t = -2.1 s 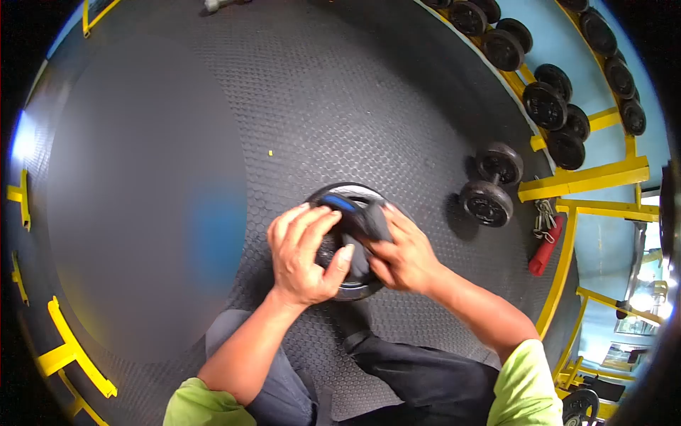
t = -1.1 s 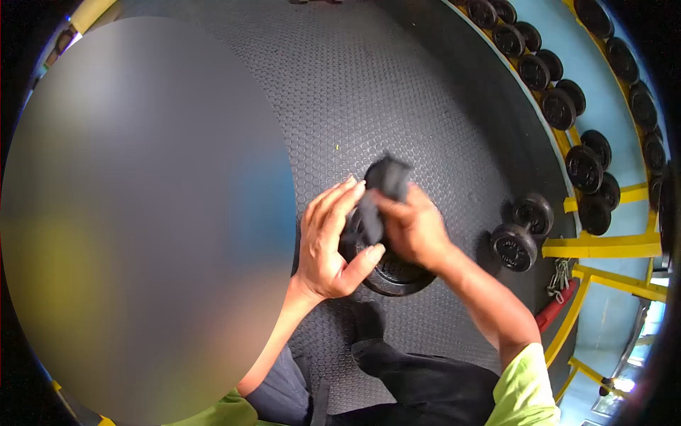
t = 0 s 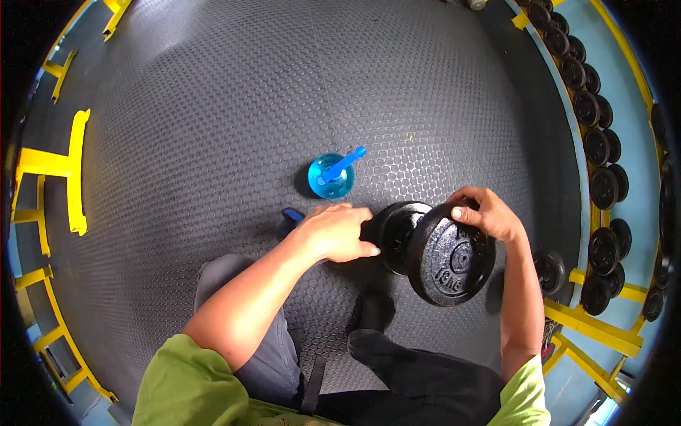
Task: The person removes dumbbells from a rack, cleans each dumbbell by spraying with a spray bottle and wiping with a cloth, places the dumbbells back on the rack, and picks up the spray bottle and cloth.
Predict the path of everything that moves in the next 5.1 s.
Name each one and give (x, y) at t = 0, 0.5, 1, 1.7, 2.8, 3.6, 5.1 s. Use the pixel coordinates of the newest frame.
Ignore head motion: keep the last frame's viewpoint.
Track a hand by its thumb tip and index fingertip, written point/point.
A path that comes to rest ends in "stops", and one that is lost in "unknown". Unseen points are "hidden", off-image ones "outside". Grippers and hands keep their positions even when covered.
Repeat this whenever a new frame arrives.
large black dumbbell: (438, 249) (439, 251) (416, 281) (378, 318) (386, 354) hidden hidden
gray and blue cloth: (298, 219) (310, 240) stops
left hand: (373, 253)/(364, 216) (418, 356)/(405, 305) (347, 335)/(348, 344) (335, 358)/(339, 367) (345, 407)/(320, 395) unknown
right hand: (451, 216)/(452, 205) (447, 215)/(448, 217) (434, 301)/(437, 263) (351, 373)/(356, 352) (380, 333)/(379, 338) unknown

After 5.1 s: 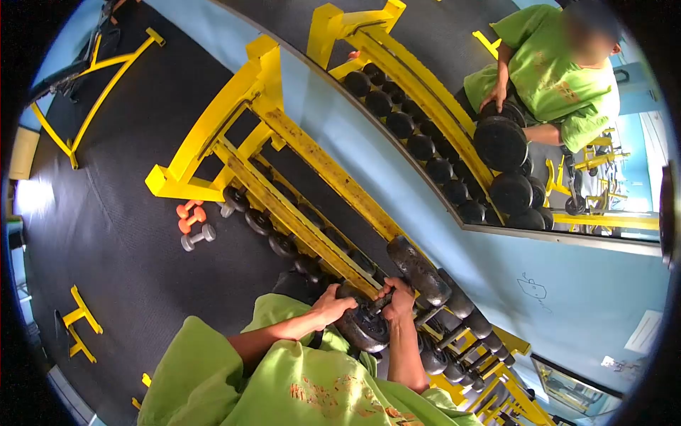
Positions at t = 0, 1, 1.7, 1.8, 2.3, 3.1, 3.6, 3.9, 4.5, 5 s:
large black dumbbell: (387, 300) (381, 279) (397, 284) (396, 286) (393, 288) (393, 288) (393, 288) (393, 288) hidden hidden
left hand: (354, 304)/(340, 288) (359, 299)/(344, 272) (381, 354)/(399, 334) (376, 356)/(396, 337) (343, 405)/(363, 401) outside outside/(378, 421) (379, 425)/(378, 416) (349, 382)/(354, 374) (353, 374)/(357, 371)
right hand: (388, 278)/(389, 286) (394, 283)/(401, 275) (404, 384)/(410, 378) (393, 388)/(398, 382) (344, 418)/(347, 415) outside outside (371, 425)/(379, 417) (355, 381)/(363, 372) (353, 392)/(365, 385)

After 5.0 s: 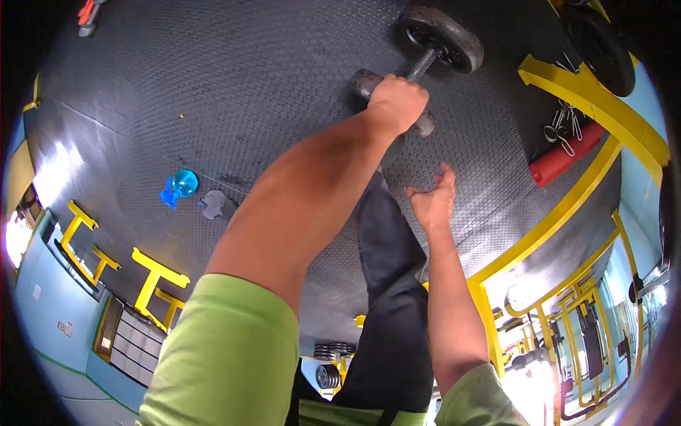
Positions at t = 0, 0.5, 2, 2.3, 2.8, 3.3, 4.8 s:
worn black dumbbell: (419, 70) (271, 182) (208, 187) stops
gray and blue cloth: (214, 203) (214, 203) (208, 209) (218, 197) (168, 238) (225, 249) (256, 190)
blue spray bottle: (181, 186) (181, 186) (181, 186) (178, 189) (157, 290) (190, 305) (229, 137)
left hand: (402, 110)/(413, 100) (268, 227)/(276, 209) (213, 230)/(199, 225) (214, 211)/(211, 214) (163, 261)/(167, 258) (223, 284)/(225, 286) (257, 227)/(252, 236)
right hand: (410, 190)/(445, 167) (328, 246)/(353, 217) (169, 232)/(158, 218) (184, 204)/(173, 190) (164, 301)/(147, 291) (191, 303)/(183, 271) (254, 142)/(237, 106)

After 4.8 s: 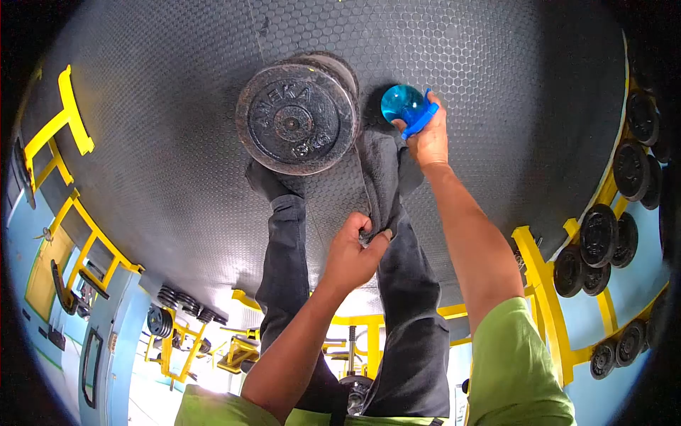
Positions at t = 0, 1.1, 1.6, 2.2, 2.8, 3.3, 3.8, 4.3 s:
gray and blue cloth: (380, 181) (307, 89) (313, 106) (317, 104) (336, 100) (308, 96) (245, 79) (251, 125)
left hand: (385, 234)/(366, 235) (281, 237)/(285, 217) (264, 230)/(274, 212) (274, 230)/(280, 215) (269, 229)/(280, 216) (242, 224)/(256, 207) (236, 227)/(251, 213) (247, 230)/(258, 215)
right hand: (397, 126)/(432, 94) (319, 134)/(318, 89) (330, 108)/(337, 88) (303, 129)/(313, 90) (342, 119)/(337, 81) (312, 118)/(302, 77) (247, 92)/(246, 60) (260, 154)/(243, 115)

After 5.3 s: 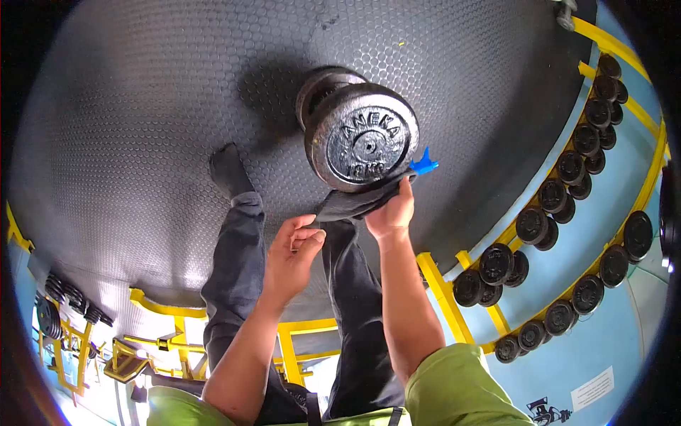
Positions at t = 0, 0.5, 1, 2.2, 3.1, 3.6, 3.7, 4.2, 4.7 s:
worn black dumbbell: (356, 128) (356, 128) (356, 128) (356, 128) (329, 141) (316, 117) (305, 117) (256, 115) (250, 117)
gray and blue cloth: (362, 199) (411, 115) (324, 83) (374, 238) (343, 220) (323, 162) (294, 157) (205, 145) (269, 220)
left hand: (321, 237)/(312, 220) (313, 231)/(303, 212) (296, 227)/(290, 211) (315, 200)/(290, 178) (337, 158)/(331, 146) (282, 62)/(282, 55) (269, 68)/(260, 55) (197, 111)/(190, 86) (287, 222)/(269, 184)
right hand: (404, 172)/(387, 155) (404, 85)/(404, 91) (318, 88)/(344, 86) (377, 234)/(383, 222) (340, 222)/(339, 203) (288, 190)/(318, 155) (258, 181)/(289, 151) (194, 169)/(216, 144) (297, 210)/(280, 194)

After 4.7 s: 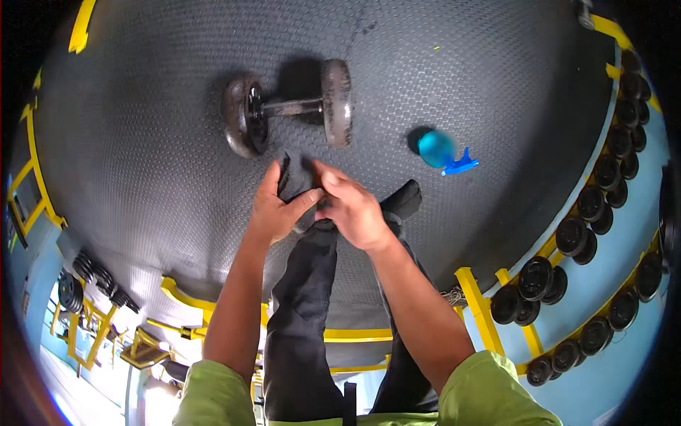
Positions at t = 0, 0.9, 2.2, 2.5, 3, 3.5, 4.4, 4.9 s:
gray and blue cloth: (299, 192) (412, 173) (240, 130) (235, 134) (234, 153) (264, 140) (254, 100) (268, 128)
blue spray bottle: (442, 151) (432, 162) (350, 159) (386, 134) stops
left hand: (317, 195)/(302, 160) (418, 187)/(406, 151) (254, 141)/(232, 109) (253, 127)/(221, 104) (231, 112)/(231, 108) (256, 102)/(233, 82) (232, 100)/(234, 87) (245, 103)/(234, 90)
right hand: (326, 179)/(312, 170) (433, 169)/(452, 137) (358, 181)/(328, 178) (406, 152)/(386, 135) (212, 162)/(212, 101) (267, 149)/(262, 132) (258, 97)/(262, 85) (271, 144)/(269, 139)

